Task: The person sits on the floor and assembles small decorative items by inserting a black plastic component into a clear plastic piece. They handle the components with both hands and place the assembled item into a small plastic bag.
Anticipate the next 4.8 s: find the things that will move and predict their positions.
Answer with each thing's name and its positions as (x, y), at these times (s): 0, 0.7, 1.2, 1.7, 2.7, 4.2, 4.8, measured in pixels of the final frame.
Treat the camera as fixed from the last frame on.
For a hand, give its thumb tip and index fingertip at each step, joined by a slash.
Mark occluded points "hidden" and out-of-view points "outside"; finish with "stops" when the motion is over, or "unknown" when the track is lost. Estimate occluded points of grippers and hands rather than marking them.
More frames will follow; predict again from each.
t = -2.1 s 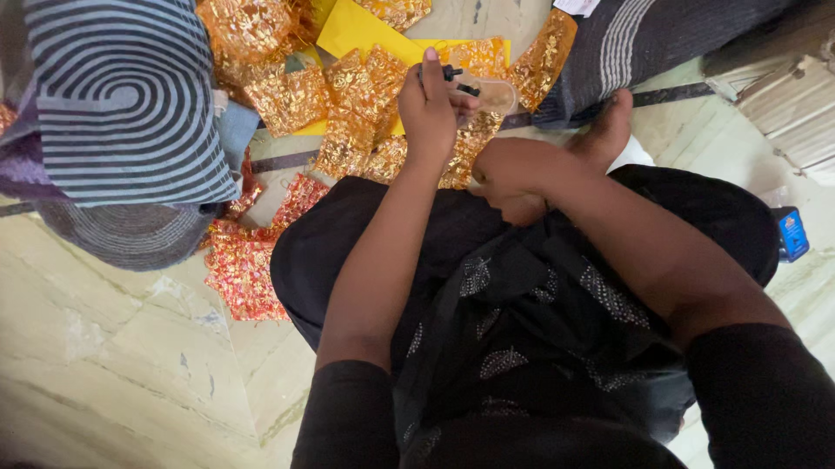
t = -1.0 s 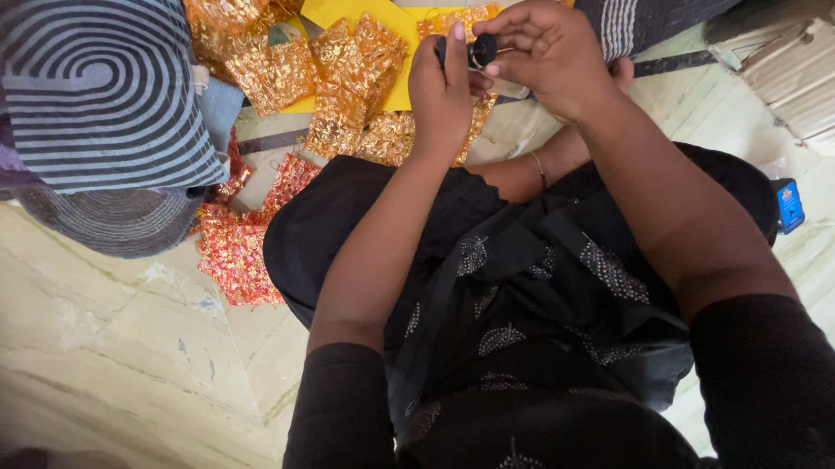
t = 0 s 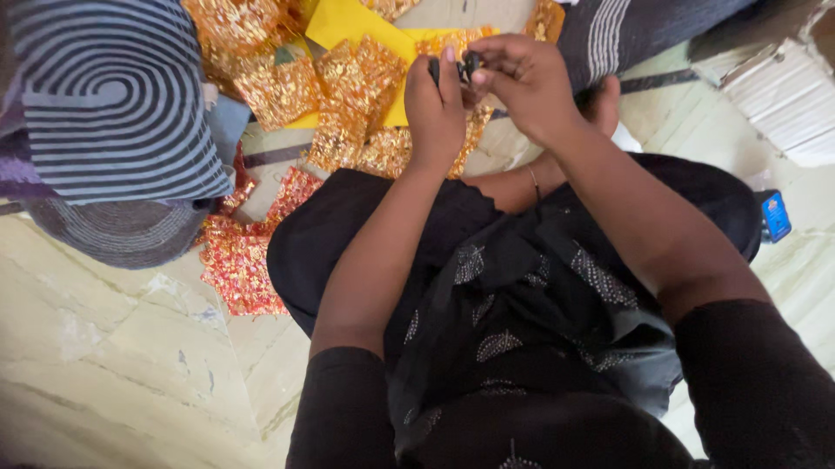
clear plastic piece with black insert: hidden hidden (472, 117) (469, 118) (475, 113) (471, 114) (493, 102)
round black plastic knob: (472, 63) (468, 83) (470, 74) (469, 74) (492, 68) (472, 83) (493, 53)
left hand: (451, 54)/(445, 79) (445, 55)/(440, 75) (439, 52)/(459, 79) (438, 52)/(460, 79) (434, 51)/(455, 76) (444, 51)/(462, 75) (436, 49)/(456, 78)
right hand: (478, 74)/(471, 48) (460, 95)/(462, 78) (461, 92)/(480, 78) (464, 94)/(471, 53) (476, 83)/(472, 51) (480, 97)/(476, 69) (492, 64)/(501, 32)

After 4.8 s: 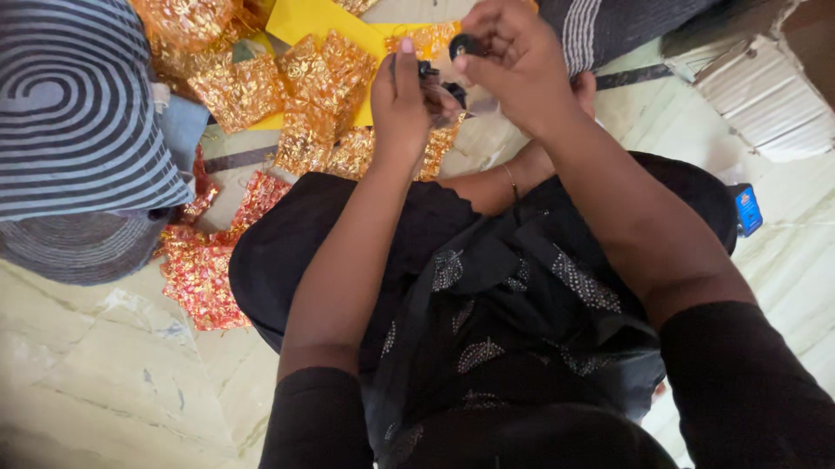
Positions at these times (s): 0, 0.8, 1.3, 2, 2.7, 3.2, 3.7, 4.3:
clear plastic piece with black insert: (467, 99) (443, 101) (442, 98) (440, 95) (440, 95) (442, 107) (445, 113) (450, 113)
round black plastic knob: (463, 48) (437, 55) (435, 49) (439, 50) (440, 48) (438, 59) stops
black plastic thumb screw: (417, 69) (412, 56) (410, 50) (417, 53) (413, 54) (414, 59) (417, 63) (419, 63)
left hand: (405, 44)/(428, 74) (396, 27)/(430, 57) (391, 14)/(429, 43) (400, 21)/(427, 48) (398, 29)/(428, 55) (403, 36)/(430, 57) (406, 40)/(433, 62) (406, 38)/(438, 57)
right hand: (463, 59)/(471, 26) (448, 77)/(439, 38) (437, 77)/(436, 25) (438, 74)/(437, 28) (445, 74)/(445, 24) (446, 75)/(442, 39) (447, 80)/(437, 54) (440, 84)/(435, 46)

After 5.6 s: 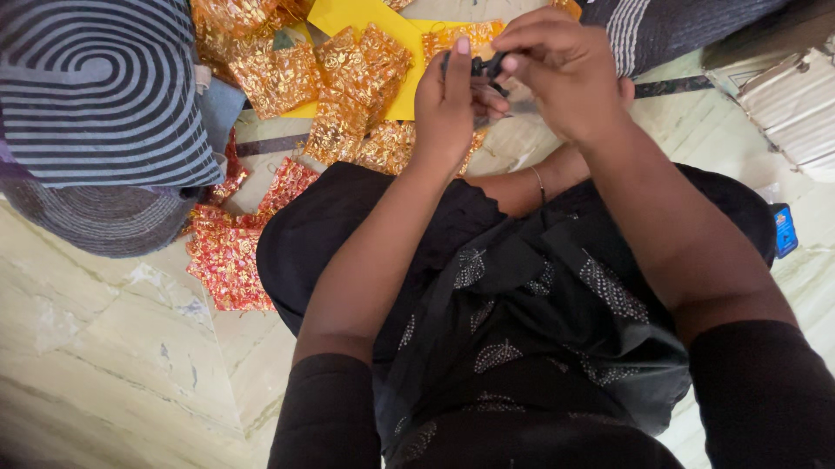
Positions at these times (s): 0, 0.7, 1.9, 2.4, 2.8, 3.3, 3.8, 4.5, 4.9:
clear plastic piece with black insert: (509, 99) (510, 100) (518, 102) (524, 107) (528, 112) (522, 127) (522, 118) (523, 98) (521, 99)
round black plastic knob: (496, 64) (505, 69) (504, 79) (508, 77) (510, 76) (507, 76) (510, 82) (502, 79) (495, 72)
black plastic thumb screw: (466, 66) (463, 79) (470, 85) (474, 86) (477, 86) (476, 85) (481, 79) (471, 72) (464, 67)
left hand: (460, 45)/(483, 62) (479, 59)/(479, 78) (485, 66)/(475, 83) (489, 67)/(486, 87) (493, 69)/(484, 91) (496, 69)/(475, 84) (499, 62)/(478, 71) (477, 53)/(481, 75) (470, 48)/(473, 79)
right hand: (505, 61)/(499, 44) (517, 83)/(514, 56) (512, 96)/(508, 58) (516, 98)/(515, 70) (520, 92)/(521, 75) (514, 76)/(501, 60) (524, 51)/(508, 84) (498, 95)/(507, 62) (502, 90)/(505, 77)

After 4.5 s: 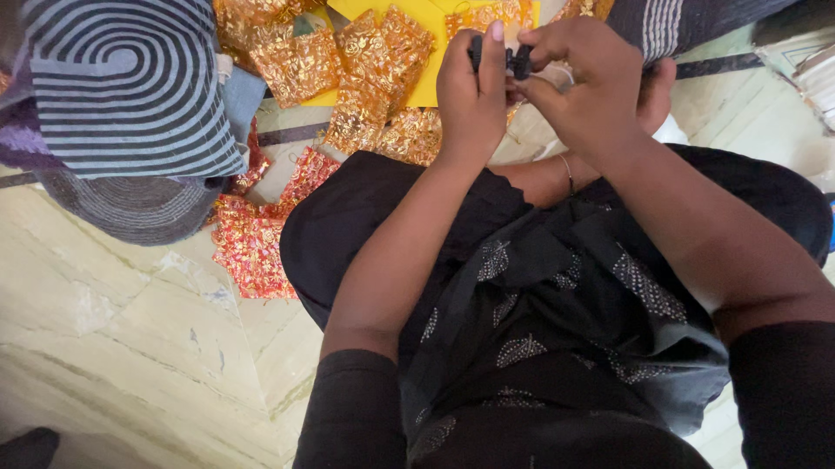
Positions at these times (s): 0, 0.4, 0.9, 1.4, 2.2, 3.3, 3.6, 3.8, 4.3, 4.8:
round black plastic knob: (523, 61) (516, 55) (518, 54) (517, 49) (521, 45) (506, 40) (513, 49) (513, 54) (508, 62) (516, 55)
left hand: (496, 34)/(500, 58) (489, 29)/(492, 62) (496, 28)/(495, 55) (497, 27)/(493, 55) (501, 26)/(498, 52) (463, 26)/(510, 47) (472, 31)/(504, 50) stops
right hand: (519, 79)/(528, 43) (523, 74)/(527, 59) (528, 74)/(526, 40) (530, 67)/(529, 44) (526, 63)/(527, 32) (538, 47)/(541, 34) (504, 77)/(526, 40) (513, 81)/(522, 40) (528, 80)/(509, 54) (517, 96)/(538, 50)

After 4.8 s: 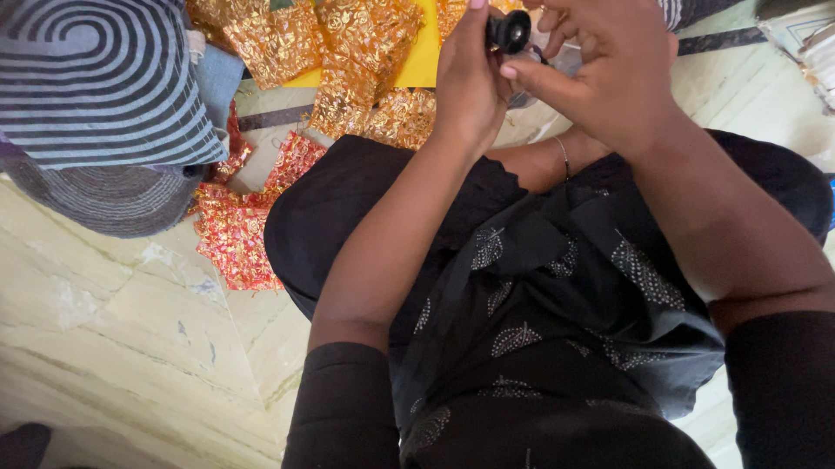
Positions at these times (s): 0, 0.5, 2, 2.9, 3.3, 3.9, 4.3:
clear plastic piece with black insert: (538, 73) (542, 64) (530, 41) (531, 83) (543, 101) (541, 109) (530, 96)
round black plastic knob: (515, 30) (521, 24) hidden hidden (539, 25) (540, 25) hidden
black plastic thumb screw: (493, 33) (499, 24) (486, 20) (511, 40) (514, 29) (520, 28) (520, 34)
left hand: (471, 2)/(502, 21) (477, 8)/(504, 19) (477, 0)/(491, 11) (486, 8)/(518, 39) (475, 10)/(514, 44) (501, 7)/(523, 45) (502, 16)/(513, 51)

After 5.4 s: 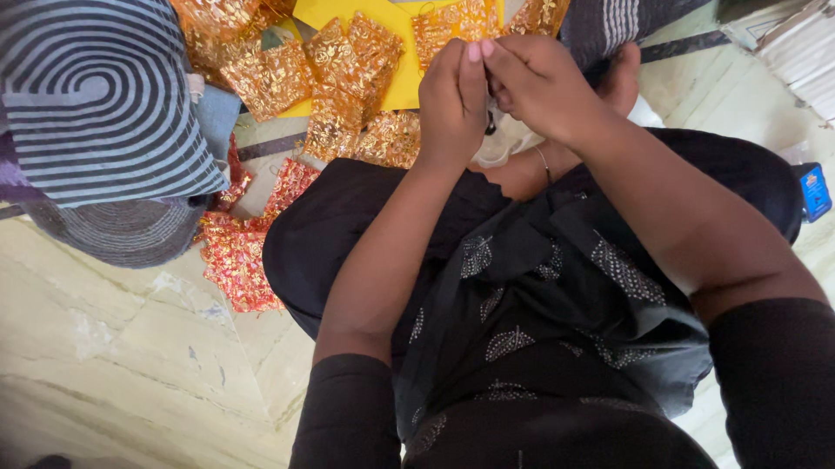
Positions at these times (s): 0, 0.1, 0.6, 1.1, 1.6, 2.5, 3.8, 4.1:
clear plastic piece with black insert: (502, 135) (501, 136) (498, 93) (490, 80) (492, 85) (502, 136) stops
round black plastic knob: hidden hidden (524, 44) (497, 64) hidden hidden hidden hidden
black plastic thumb screw: hidden hidden (461, 45) (443, 39) (443, 41) hidden (503, 43) (497, 47)
left hand: (474, 49)/(476, 68) (472, 49)/(480, 68) (438, 32)/(466, 61) (413, 32)/(451, 57) (412, 32)/(453, 60) (473, 52)/(495, 83) (503, 61)/(491, 30) (514, 66)/(499, 32)
right hand: (488, 49)/(494, 89) (488, 50)/(499, 90) (523, 58)/(502, 38) (499, 84)/(493, 48) (501, 82)/(493, 65) (484, 48)/(493, 74) (509, 17)/(521, 45) (506, 23)/(514, 53)

